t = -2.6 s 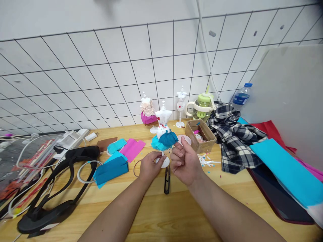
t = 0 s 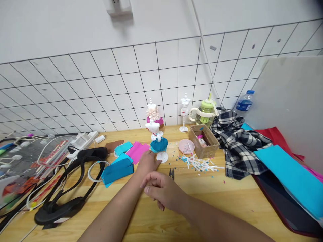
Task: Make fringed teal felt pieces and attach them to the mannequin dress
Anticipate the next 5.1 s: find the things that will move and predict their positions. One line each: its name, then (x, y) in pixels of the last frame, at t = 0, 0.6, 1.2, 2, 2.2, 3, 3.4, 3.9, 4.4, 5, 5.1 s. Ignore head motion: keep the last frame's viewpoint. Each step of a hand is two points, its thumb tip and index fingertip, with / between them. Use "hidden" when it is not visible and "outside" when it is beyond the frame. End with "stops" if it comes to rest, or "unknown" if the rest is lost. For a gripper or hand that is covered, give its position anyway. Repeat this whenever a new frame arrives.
thin metal ring: (143, 175) (141, 181) (143, 182) (141, 187) stops
dark teal felt sheet: (118, 170) (118, 170) (118, 170) (126, 168) (125, 166) (134, 176) (158, 211) (156, 198) (159, 203) (155, 197) (157, 197)
left hand: (161, 160)/(158, 156) (148, 179)/(147, 170) (142, 175)/(144, 176) (132, 173)/(131, 165) (127, 172)/(125, 169) (134, 175)/(133, 172) (156, 207)/(159, 199) (150, 205)/(156, 183) (139, 208)/(159, 198) (146, 197)/(155, 180) (147, 199)/(157, 183)
right hand: (146, 191)/(142, 188) (157, 210)/(152, 210) (161, 201)/(157, 201) (162, 201)/(159, 200) (164, 199)/(160, 199) (167, 192)/(165, 192) (155, 205)/(153, 195) (167, 183)/(164, 184) (171, 180)/(168, 180) (162, 193)/(161, 183) (162, 191)/(162, 179)

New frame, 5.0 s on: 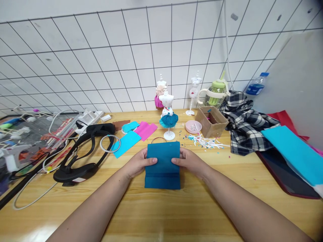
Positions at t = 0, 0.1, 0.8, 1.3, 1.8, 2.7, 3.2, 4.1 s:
dark teal felt sheet: (163, 165) (165, 165) (164, 168) (163, 168) (163, 168) (159, 168) (154, 163) (162, 166)
light blue felt rectangle: (126, 143) (126, 143) (126, 143) (131, 140) (126, 134) (140, 143) stops
black thread snips: hidden hidden (182, 150) (183, 151) (186, 150) (176, 166) (170, 188) (183, 155)
left hand: (158, 160)/(163, 150) (159, 162)/(166, 152) (163, 170)/(164, 153) (131, 146)/(128, 141) (121, 136)/(120, 136) (152, 156)/(155, 152) (146, 150)/(149, 136) (157, 161)/(164, 153)
right hand: (172, 157)/(170, 152) (172, 156)/(171, 149) (182, 153)/(182, 152) (189, 156)/(183, 148) (188, 154)/(189, 153) (171, 167)/(169, 160) (166, 195)/(161, 177) (173, 155)/(172, 148)

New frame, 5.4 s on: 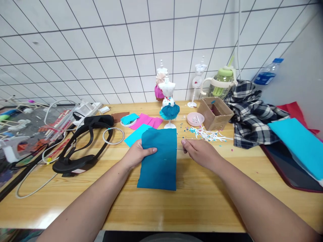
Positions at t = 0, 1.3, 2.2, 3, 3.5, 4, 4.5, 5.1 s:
black thread snips: (183, 149) (182, 151) (181, 152) (180, 154) (179, 154) stops
right hand: (182, 141)/(186, 153) (181, 143)/(186, 156) (179, 144)/(185, 156) (179, 147)/(183, 158) stops

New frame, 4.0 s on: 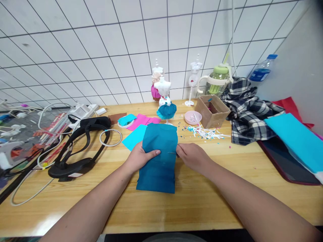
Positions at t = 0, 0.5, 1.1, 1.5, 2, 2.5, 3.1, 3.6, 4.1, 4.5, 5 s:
black thread snips: (176, 153) (176, 153) (176, 152) (176, 152) (174, 152) (175, 152) (173, 151) (171, 151) stops
right hand: (177, 147)/(179, 157) (177, 145)/(180, 156) (177, 145)/(180, 156) (176, 146)/(179, 156) (175, 147)/(179, 156) (176, 145)/(179, 156) (173, 148)/(176, 156) (172, 149)/(177, 156) stops

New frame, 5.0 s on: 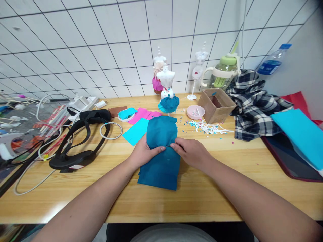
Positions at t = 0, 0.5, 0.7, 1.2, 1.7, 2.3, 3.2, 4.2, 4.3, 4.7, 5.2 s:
left hand: (166, 147)/(158, 130) (165, 147)/(158, 132) (165, 147)/(159, 134) (167, 147)/(160, 135) (168, 148)/(161, 132) (168, 149)/(162, 132) (164, 146)/(158, 126) (164, 144)/(151, 119) (164, 145)/(151, 119) (164, 145)/(150, 120) (165, 148)/(153, 120)
right hand: (172, 145)/(178, 151) (173, 143)/(179, 151) (172, 145)/(177, 152) (169, 146)/(174, 152) (168, 147)/(172, 152) (167, 147)/(171, 152) (169, 145)/(174, 151) stops

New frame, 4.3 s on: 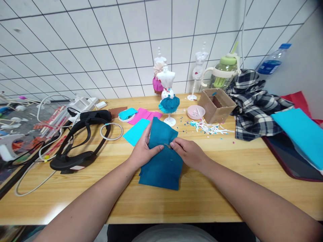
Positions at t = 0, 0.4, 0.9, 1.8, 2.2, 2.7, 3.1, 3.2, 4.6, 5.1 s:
dark teal felt sheet: (162, 155) (162, 155) (162, 156) (163, 158) (163, 158) (163, 159) (162, 161) stops
left hand: (165, 145)/(152, 120) (165, 146)/(151, 120) (166, 148)/(153, 121) (168, 149)/(157, 122) (168, 149)/(156, 122) (168, 149)/(156, 122) (160, 138)/(154, 121) (161, 139)/(154, 121) (167, 149)/(156, 122) (166, 149)/(157, 122)

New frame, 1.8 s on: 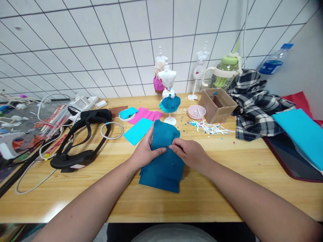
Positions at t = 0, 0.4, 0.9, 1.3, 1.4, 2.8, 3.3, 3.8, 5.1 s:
left hand: (168, 149)/(157, 122) (169, 149)/(156, 122) (168, 148)/(157, 121) (161, 138)/(155, 120) (161, 138)/(155, 120) (167, 148)/(156, 121) (167, 148)/(157, 121) (168, 149)/(159, 122) (167, 146)/(161, 124)

